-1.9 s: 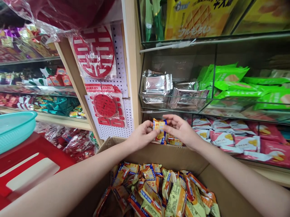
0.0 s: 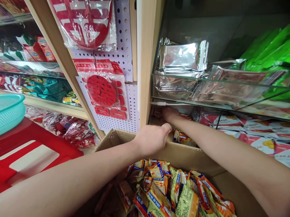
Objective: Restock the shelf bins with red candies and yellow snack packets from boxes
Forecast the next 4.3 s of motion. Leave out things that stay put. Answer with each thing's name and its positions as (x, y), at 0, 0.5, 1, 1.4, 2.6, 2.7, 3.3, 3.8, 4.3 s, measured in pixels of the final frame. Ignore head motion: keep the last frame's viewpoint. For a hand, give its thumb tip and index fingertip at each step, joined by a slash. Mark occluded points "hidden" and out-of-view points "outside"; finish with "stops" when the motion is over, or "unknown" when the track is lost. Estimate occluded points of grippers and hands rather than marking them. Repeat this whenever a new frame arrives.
yellow-orange snack packet: (157, 113) (163, 116) hidden hidden hidden hidden hidden hidden hidden
yellow-orange snack packet: hidden (180, 133) (178, 129) (175, 132) (158, 117) (158, 117) (157, 114) (161, 116) (161, 116)
left hand: (169, 132)/(168, 130) (170, 132)/(168, 129) (182, 137)/(177, 117) (167, 120)/(169, 125) (170, 134)/(163, 138) (169, 134)/(162, 138) (169, 133)/(162, 137) (169, 133)/(162, 136) (171, 135)/(167, 133)
right hand: (163, 118)/(163, 113) (184, 141)/(181, 135) (179, 136)/(176, 129) (182, 137)/(176, 126) (163, 120)/(162, 117) unknown

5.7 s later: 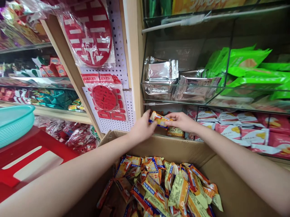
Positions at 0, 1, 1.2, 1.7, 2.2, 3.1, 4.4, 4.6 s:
yellow-orange snack packet: (160, 120) (152, 117) (153, 117) (155, 118) hidden hidden hidden hidden
yellow-orange snack packet: hidden hidden hidden (170, 129) (166, 121) (166, 121) (154, 119) (152, 118)
left hand: (158, 122)/(155, 113) (157, 128)/(158, 130) (158, 128)/(157, 130) (159, 128)/(157, 130) (163, 130)/(159, 115) (156, 119)/(154, 111) (157, 128)/(153, 133) (158, 127)/(153, 132)
right hand: (165, 123)/(163, 120) (154, 123)/(157, 115) (154, 122)/(157, 114) (173, 136)/(172, 129) (163, 124)/(163, 121) (165, 125)/(163, 115) (155, 125)/(158, 120) (154, 125)/(154, 119)

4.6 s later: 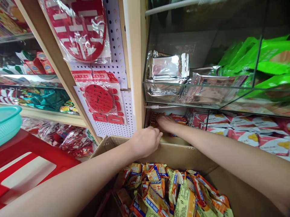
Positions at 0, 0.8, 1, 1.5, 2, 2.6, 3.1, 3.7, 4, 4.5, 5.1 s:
yellow-orange snack packet: (155, 122) (160, 125) (160, 125) hidden hidden hidden hidden hidden hidden hidden hidden
yellow-orange snack packet: hidden (180, 134) (181, 136) (171, 135) (166, 130) (167, 132) (167, 134) (170, 137) (171, 136) (171, 135) (161, 128)
left hand: (162, 133)/(156, 139) (166, 135)/(159, 140) (168, 136)/(162, 142) (171, 133)/(162, 116) (165, 120)/(161, 122) (160, 117)/(160, 122) (163, 120)/(162, 125) (163, 121)/(161, 124) (160, 119)/(159, 123) (160, 133)/(155, 110) (169, 140)/(169, 137)
right hand: (156, 129)/(156, 121) (170, 133)/(171, 123) (174, 141)/(173, 130) (160, 127)/(162, 124) (167, 130)/(167, 129) (168, 131)/(166, 133) (168, 135)/(165, 136) (169, 138)/(165, 135) (169, 136)/(165, 134) (169, 136)/(168, 135) (162, 135)/(164, 131)

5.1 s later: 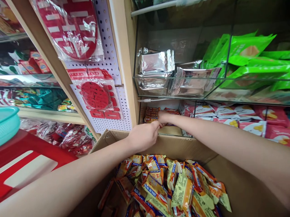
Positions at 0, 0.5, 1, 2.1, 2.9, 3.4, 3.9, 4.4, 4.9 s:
yellow-orange snack packet: hidden hidden hidden (166, 121) (160, 116) (148, 120) (150, 119) (151, 119) hidden
left hand: (159, 128)/(160, 127) (159, 128)/(160, 128) (160, 129)/(161, 128) (151, 122)/(152, 114) (152, 119)/(150, 114) (156, 129)/(155, 131) (157, 129)/(155, 133) (158, 130)/(155, 133) (152, 118)/(151, 114)
right hand: (156, 128)/(158, 124) (154, 128)/(156, 115) unknown

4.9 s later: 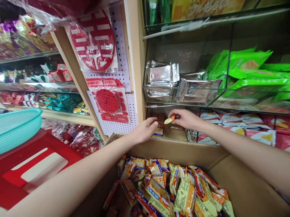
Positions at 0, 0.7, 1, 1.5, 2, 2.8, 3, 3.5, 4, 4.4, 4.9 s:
yellow-orange snack packet: (170, 119) (166, 130) (172, 120) (156, 128) (153, 127) (155, 131) (155, 131) (155, 131) hidden hidden hidden
yellow-orange snack packet: hidden hidden hidden hidden hidden hidden hidden hidden (167, 116) (161, 134) (160, 125)
left hand: (159, 123)/(158, 119) (160, 126)/(159, 120) (162, 130)/(159, 130) (165, 154)/(158, 152) (163, 149)/(160, 144) (162, 150)/(157, 146) (162, 149)/(157, 145) (163, 150)/(156, 147) (157, 130)/(154, 119) (159, 131)/(156, 121) (155, 127)/(155, 120)
right hand: (172, 122)/(168, 119) (171, 129)/(167, 124) (179, 117)/(177, 115) (158, 128)/(152, 124) (156, 135)/(153, 126) (165, 117)/(166, 115) (169, 119)/(170, 115) (170, 122)/(171, 120) (167, 112)/(163, 111) (163, 132)/(156, 130) (162, 126)/(158, 124)

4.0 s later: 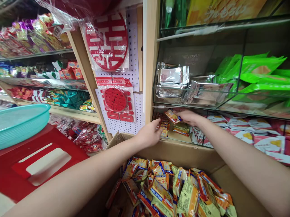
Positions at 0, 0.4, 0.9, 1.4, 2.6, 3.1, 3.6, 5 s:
yellow-orange snack packet: (173, 116) (169, 133) (168, 125) (167, 122) (159, 128) stops
left hand: (164, 129)/(161, 119) (166, 131)/(162, 121) (162, 126)/(162, 119) (178, 155)/(166, 152) (168, 152)/(163, 145) (168, 151)/(161, 146) (168, 151)/(161, 145) (164, 134)/(163, 136)
right hand: (173, 112)/(169, 112) (170, 132)/(162, 129) (169, 126)/(165, 124) (168, 123)/(164, 117) (158, 132)/(160, 129) (163, 127)/(168, 126) (175, 131)/(173, 126) unknown

